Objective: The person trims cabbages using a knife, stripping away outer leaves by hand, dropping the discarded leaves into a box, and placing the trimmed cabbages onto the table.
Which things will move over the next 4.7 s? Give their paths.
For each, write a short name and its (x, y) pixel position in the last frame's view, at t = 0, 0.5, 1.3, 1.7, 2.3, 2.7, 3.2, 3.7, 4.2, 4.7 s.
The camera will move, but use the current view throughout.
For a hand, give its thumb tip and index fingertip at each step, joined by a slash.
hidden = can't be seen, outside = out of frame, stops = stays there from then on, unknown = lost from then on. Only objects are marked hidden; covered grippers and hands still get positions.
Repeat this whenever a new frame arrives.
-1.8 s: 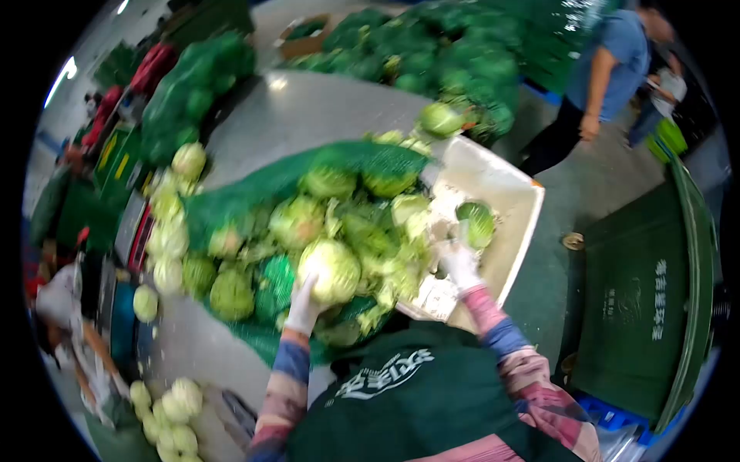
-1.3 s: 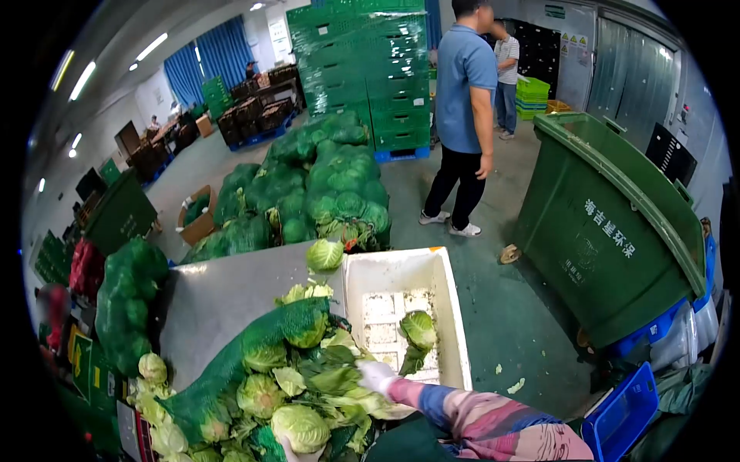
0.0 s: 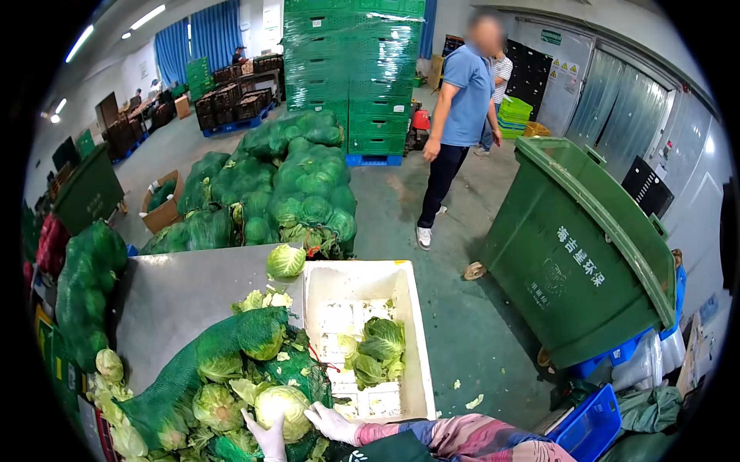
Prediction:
curved knife with wooden handle: hidden hidden (284, 397) (318, 367) (314, 374) (280, 405) (316, 370) (291, 400) (287, 409) (278, 399)
left hand: (282, 416)/(246, 409) (298, 420)/(256, 403) (308, 428)/(255, 408) (309, 433)/(257, 414) (304, 438)/(256, 414) (300, 423)/(251, 407) (292, 436)/(250, 415) (286, 425)/(258, 427) (307, 423)/(258, 415) (302, 441)/(255, 429)
right hand: (304, 411)/(312, 410) (320, 411)/(313, 401) (290, 403)/(280, 386) (315, 378)/(315, 359) (314, 383)/(308, 372) (292, 414)/(295, 386) (309, 379)/(317, 363) (295, 414)/(303, 400) (296, 412)/(286, 391) (288, 420)/(290, 380)

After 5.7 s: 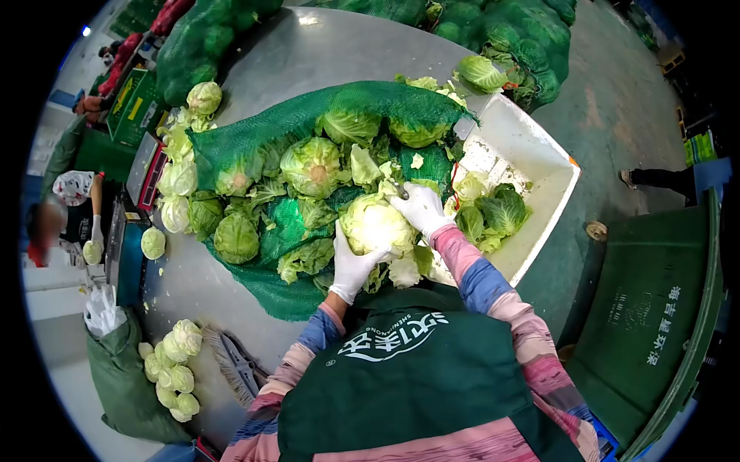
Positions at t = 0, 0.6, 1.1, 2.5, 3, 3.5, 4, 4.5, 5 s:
large pale green cabbage: (375, 226) (388, 212) (384, 218) (373, 209) (374, 211) (366, 212) (358, 221) (355, 222) (377, 206)
curved knife with wooden handle: (397, 188) (395, 194) (451, 182) (381, 211) (407, 181) (406, 182) (382, 172) (465, 189) (378, 206)
left hand: (385, 248)/(339, 220) (397, 236)/(359, 198) (385, 248)/(350, 204) (382, 234)/(351, 210) (373, 236)/(350, 212) (356, 235)/(341, 214) (356, 210)/(345, 212) (353, 231)/(325, 206) (388, 236)/(358, 183)
right hand: (388, 198)/(403, 193) (407, 212)/(421, 177) (433, 189)/(442, 191) (392, 225)/(414, 188) (407, 200)/(422, 184) (395, 194)/(412, 186) (381, 192)/(395, 196) (452, 202)/(474, 198) (388, 223)/(403, 192)

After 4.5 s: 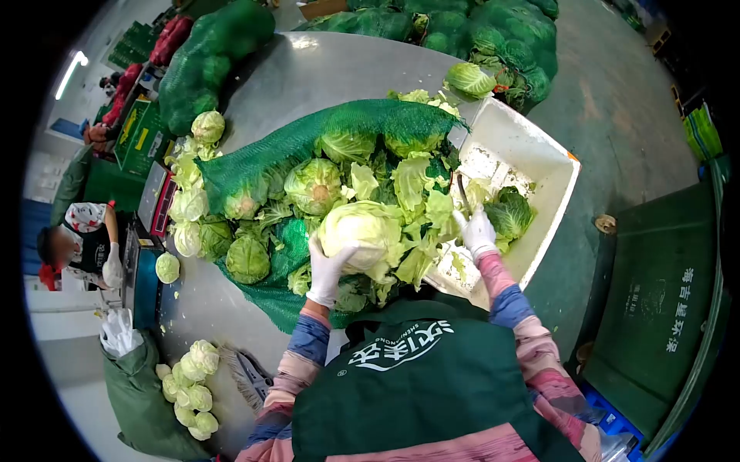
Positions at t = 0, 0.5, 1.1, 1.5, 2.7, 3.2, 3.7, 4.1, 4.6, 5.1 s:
large pale green cabbage: (357, 237) (377, 220) (372, 231) (362, 230) (305, 242) (296, 242) (299, 268) (304, 260) (288, 239) (219, 316)
curved knife with wooden handle: (464, 196) (378, 220) (431, 186) (432, 190) (428, 194) (374, 225) (334, 198) (327, 217) (271, 269) (427, 217)
left hand: (355, 245)/(328, 224) (390, 247)/(358, 199) (375, 263)/(353, 208) (344, 252)/(326, 234) (302, 254)/(302, 228) (324, 259)/(298, 236) (287, 260)/(320, 237) (282, 259)/(321, 236) (256, 264)/(280, 233) (208, 334)/(214, 314)
right hand: (452, 210)/(474, 204) (389, 236)/(402, 204) (431, 192)/(431, 198) (428, 198)/(436, 188) (423, 213)/(443, 179) (353, 248)/(369, 195) (327, 237)/(328, 232) (325, 237)/(325, 222) (300, 278)/(270, 243) (422, 247)/(431, 223)

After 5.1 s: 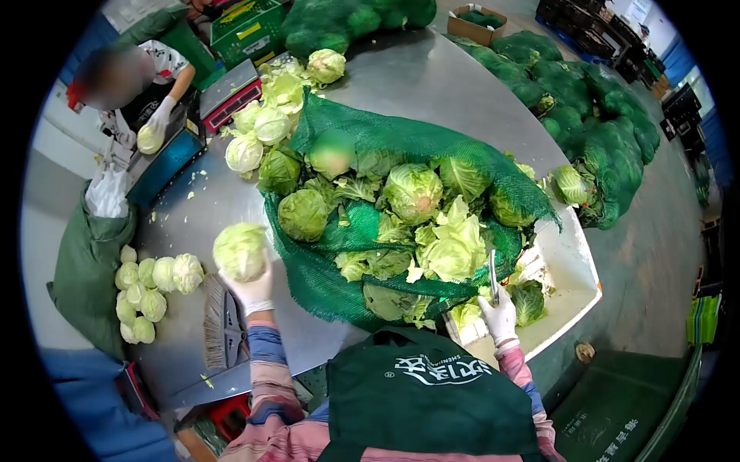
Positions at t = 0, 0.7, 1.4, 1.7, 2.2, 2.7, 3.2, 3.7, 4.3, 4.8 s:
large pale green cabbage: (242, 251) (209, 169) stops
leafy cabbage with brownish stem: (413, 193) (419, 198) (448, 248) (453, 264) (449, 257) (452, 254) (456, 264) (444, 261) (461, 269) (456, 272)
curved knife with wooden handle: (493, 277) (468, 253) (477, 237) (518, 262) (477, 279) (477, 271) (475, 271) (484, 275) (495, 280) (479, 247)
left hand: (221, 262)/(236, 244) (418, 195)/(392, 186) (453, 264)/(429, 229) (465, 276)/(449, 244) (464, 259)/(446, 240) (467, 255)/(441, 232) (461, 272)/(440, 244) (445, 267)/(435, 253) (463, 275)/(456, 250) (459, 280)/(453, 252)
right hand: (475, 299)/(491, 283) (460, 275)/(464, 269) (472, 258)/(477, 248) (497, 283)/(506, 277) (473, 295)/(477, 289) (472, 279)/(469, 282) (473, 289)/(492, 266) (469, 293)/(489, 266) (495, 286)/(503, 270) (484, 256)/(483, 246)

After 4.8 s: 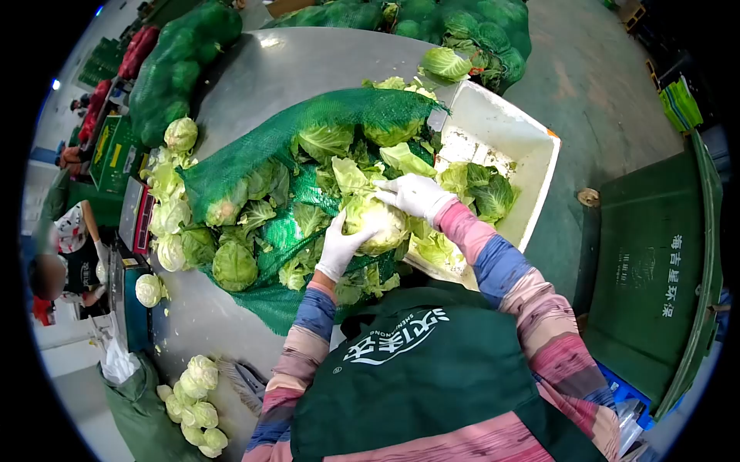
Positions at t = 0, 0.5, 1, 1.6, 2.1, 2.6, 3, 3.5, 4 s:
leafy cabbage with brownish stem: (377, 222) (374, 235) (375, 228) (390, 224) (399, 198) (402, 191) (397, 196) (353, 189) (349, 193)
curved knife with wooden handle: (372, 188) (424, 190) hidden hidden (415, 189) (410, 182) (406, 178) (439, 184) (345, 225)
left hand: (376, 231)/(360, 208) (363, 242)/(351, 218) (370, 232)/(370, 225) (378, 253)/(361, 200) (385, 231)/(382, 177) (397, 222)/(376, 175) (388, 229)/(359, 183) (324, 200)/(320, 186) (297, 213)/(336, 185)
right hand: (381, 194)/(380, 183) (424, 201)/(428, 199) (386, 208)/(407, 184) (409, 210)/(421, 201) (408, 202)/(417, 191) (400, 192)/(417, 186) (403, 188)/(412, 190) (437, 201)/(444, 202) (366, 240)/(358, 188)

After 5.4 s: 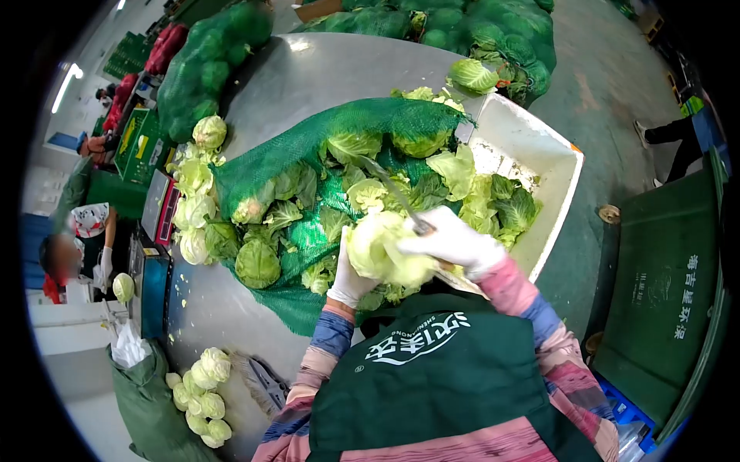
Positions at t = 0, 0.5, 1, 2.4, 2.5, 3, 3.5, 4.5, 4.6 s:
leafy cabbage with brownish stem: (378, 245) (356, 235) (349, 257) (162, 325) stops
small green cabbage: (257, 263) (257, 263) (257, 263) (311, 229) (358, 225) (391, 238) (393, 239) (399, 240) (402, 241)
curved knife with wooden handle: (398, 196) (370, 246) (444, 158) (402, 200) (400, 187) (426, 236) (418, 236) (470, 199) (428, 215)
left hand: (343, 228)/(385, 219) (337, 240)/(376, 225) (325, 254)/(360, 241) (331, 249)/(281, 214) (372, 250)/(338, 201) (399, 239)/(356, 214) (406, 245)/(368, 217) (397, 237)/(376, 222) (405, 240)/(380, 220)
right hand: (399, 249)/(403, 250) (381, 266)/(383, 210) (437, 195)/(440, 174) (411, 232)/(412, 220) (409, 215)/(411, 203) (429, 249)/(435, 241) (425, 247)/(431, 246) (456, 212)/(468, 189) (428, 227)/(429, 201)

